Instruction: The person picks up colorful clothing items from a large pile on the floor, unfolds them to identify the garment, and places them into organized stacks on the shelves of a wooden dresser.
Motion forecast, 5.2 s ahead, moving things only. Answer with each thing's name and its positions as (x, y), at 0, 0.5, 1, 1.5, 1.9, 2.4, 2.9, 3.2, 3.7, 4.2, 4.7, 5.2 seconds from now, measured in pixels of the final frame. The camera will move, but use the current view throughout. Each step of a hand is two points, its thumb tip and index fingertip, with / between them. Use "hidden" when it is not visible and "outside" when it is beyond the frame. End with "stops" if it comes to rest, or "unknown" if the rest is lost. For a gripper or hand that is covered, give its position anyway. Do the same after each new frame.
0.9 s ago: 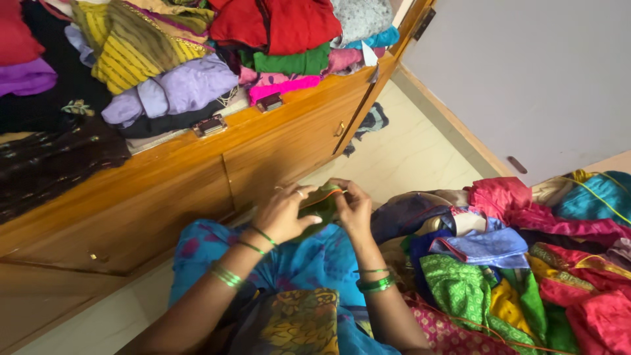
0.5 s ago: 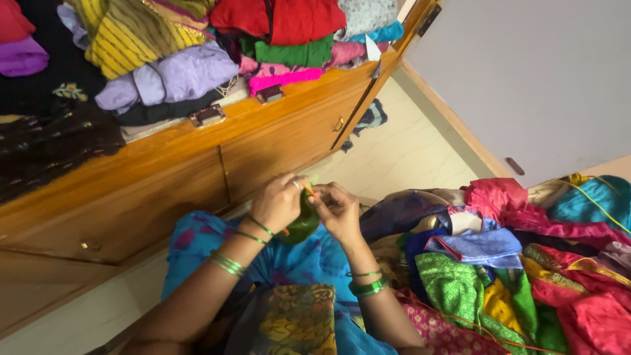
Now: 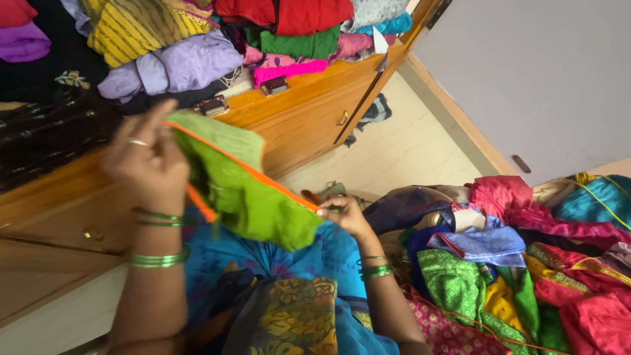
green blouse with orange trim: (246, 192) (218, 181) (218, 183) (222, 189) (253, 207) (308, 215) (304, 219) (304, 215) (302, 200) (307, 207) (264, 208) (271, 207)
left hand: (160, 128)/(168, 102) (75, 142)/(77, 105) (70, 126)/(70, 102) (90, 128)/(93, 110) (216, 150)/(221, 139) (298, 185)/(301, 187) (288, 197)/(303, 197) (289, 189)/(296, 183) (318, 208)/(318, 189) (287, 187)/(299, 177) (248, 168)/(259, 166) (260, 180)/(271, 182)
right hand: (319, 213)/(321, 210) (368, 195)/(365, 189) (403, 197)/(404, 188) (415, 205)/(420, 207) (395, 185)/(396, 174) (344, 209)/(335, 195) (334, 211)/(330, 201) (344, 206)/(341, 199) (323, 224)/(328, 194) (325, 218)/(330, 194) (296, 250)/(302, 246) (305, 214)/(293, 204)

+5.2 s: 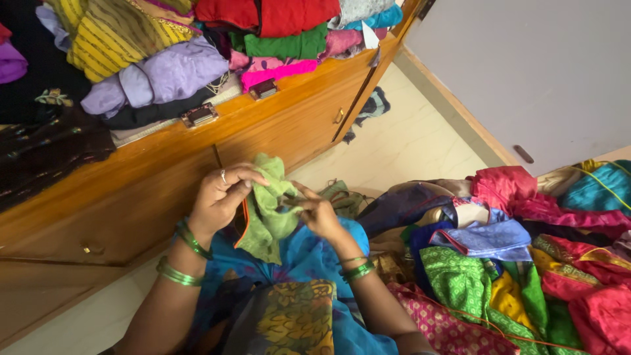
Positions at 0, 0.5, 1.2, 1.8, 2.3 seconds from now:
green blouse with orange trim: (266, 209) (311, 182) (271, 183) (302, 196) (299, 190)
left hand: (252, 183)/(262, 185) (239, 170)/(255, 158) (250, 166)/(264, 154) (260, 186)/(278, 182) (243, 180)/(262, 174)
right hand: (302, 214)/(289, 205) (383, 177)/(379, 170) (321, 243)/(319, 239) (334, 194)/(334, 192) (352, 176)/(356, 176)

